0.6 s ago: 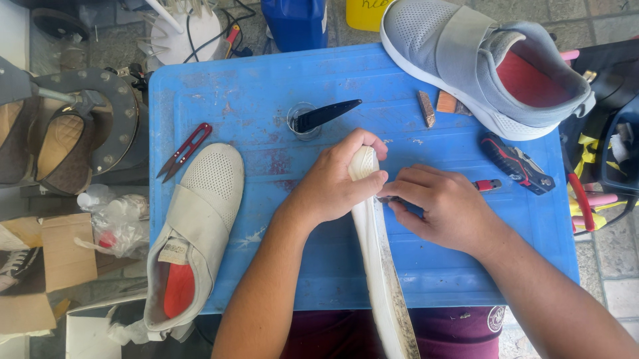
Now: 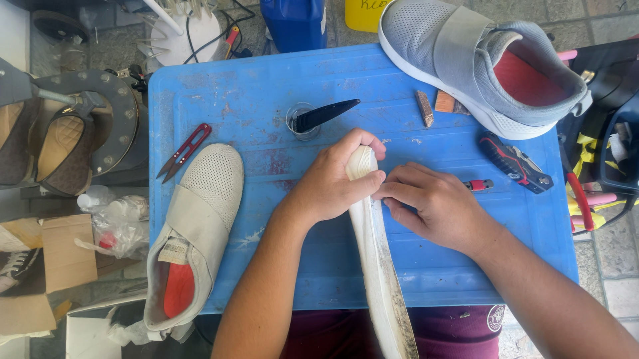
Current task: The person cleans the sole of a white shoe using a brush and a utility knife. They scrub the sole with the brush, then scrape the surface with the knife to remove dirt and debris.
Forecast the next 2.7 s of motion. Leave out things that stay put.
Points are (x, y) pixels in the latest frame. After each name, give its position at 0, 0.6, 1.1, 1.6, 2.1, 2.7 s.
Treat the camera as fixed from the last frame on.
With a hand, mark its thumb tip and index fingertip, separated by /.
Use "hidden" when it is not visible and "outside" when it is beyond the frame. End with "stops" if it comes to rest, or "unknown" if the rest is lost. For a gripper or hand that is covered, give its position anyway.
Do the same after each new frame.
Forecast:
white shoe sole: (377, 254) (376, 254) (377, 254) (377, 256) (376, 253) (355, 262)
red and black snap-off utility knife: (437, 189) (436, 193) (440, 191) (437, 190) (437, 188) (455, 178)
left hand: (382, 176)/(380, 154) (382, 176)/(380, 155) (383, 178)/(381, 154) (383, 178)/(380, 154) (383, 177)/(380, 154) (343, 178)/(359, 154)
right hand: (390, 208)/(379, 196) (387, 203)/(382, 187) (393, 206)/(382, 191) (388, 200)/(381, 188) (390, 200)/(381, 188) (407, 179)/(406, 166)

